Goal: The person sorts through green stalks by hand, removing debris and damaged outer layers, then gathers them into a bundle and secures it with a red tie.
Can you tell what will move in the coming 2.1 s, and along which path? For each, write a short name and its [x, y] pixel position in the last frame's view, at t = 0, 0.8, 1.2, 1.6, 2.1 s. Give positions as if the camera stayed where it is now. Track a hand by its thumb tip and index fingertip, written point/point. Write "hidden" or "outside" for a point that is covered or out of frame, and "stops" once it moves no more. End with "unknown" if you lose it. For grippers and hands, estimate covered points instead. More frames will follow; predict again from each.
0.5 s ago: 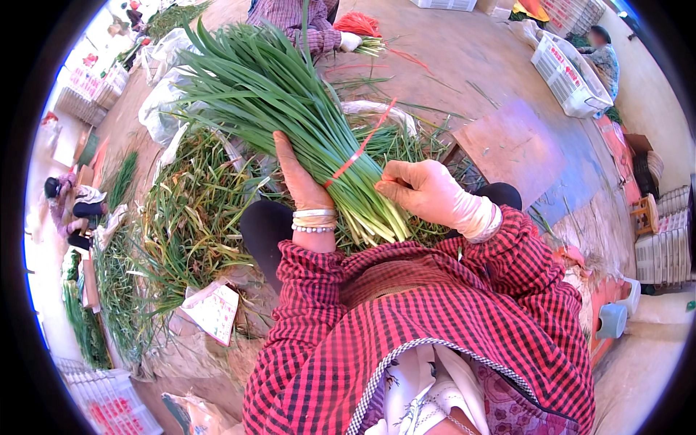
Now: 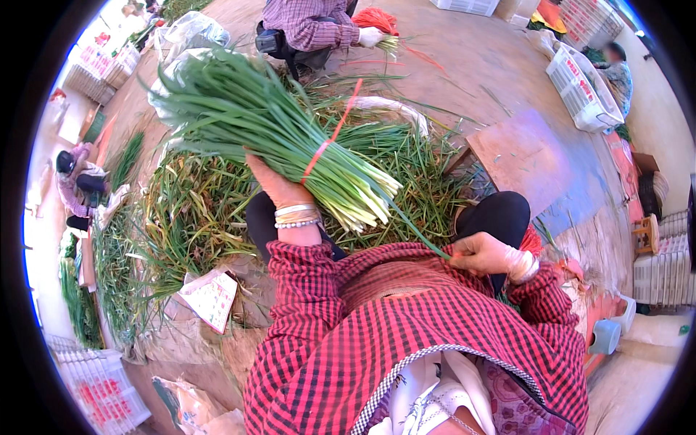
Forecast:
bundle of green stalks with red tie: [274, 133] [409, 136] [428, 112] [427, 150] [450, 123]
left hand: [247, 146]/[265, 120] [376, 141]/[372, 131] [434, 136]/[406, 102] [390, 145]/[393, 151] [433, 106]/[425, 101]
right hand: [455, 265]/[458, 267] [486, 106]/[481, 99] [407, 190]/[430, 145] [436, 188]/[425, 168] [473, 89]/[476, 78]

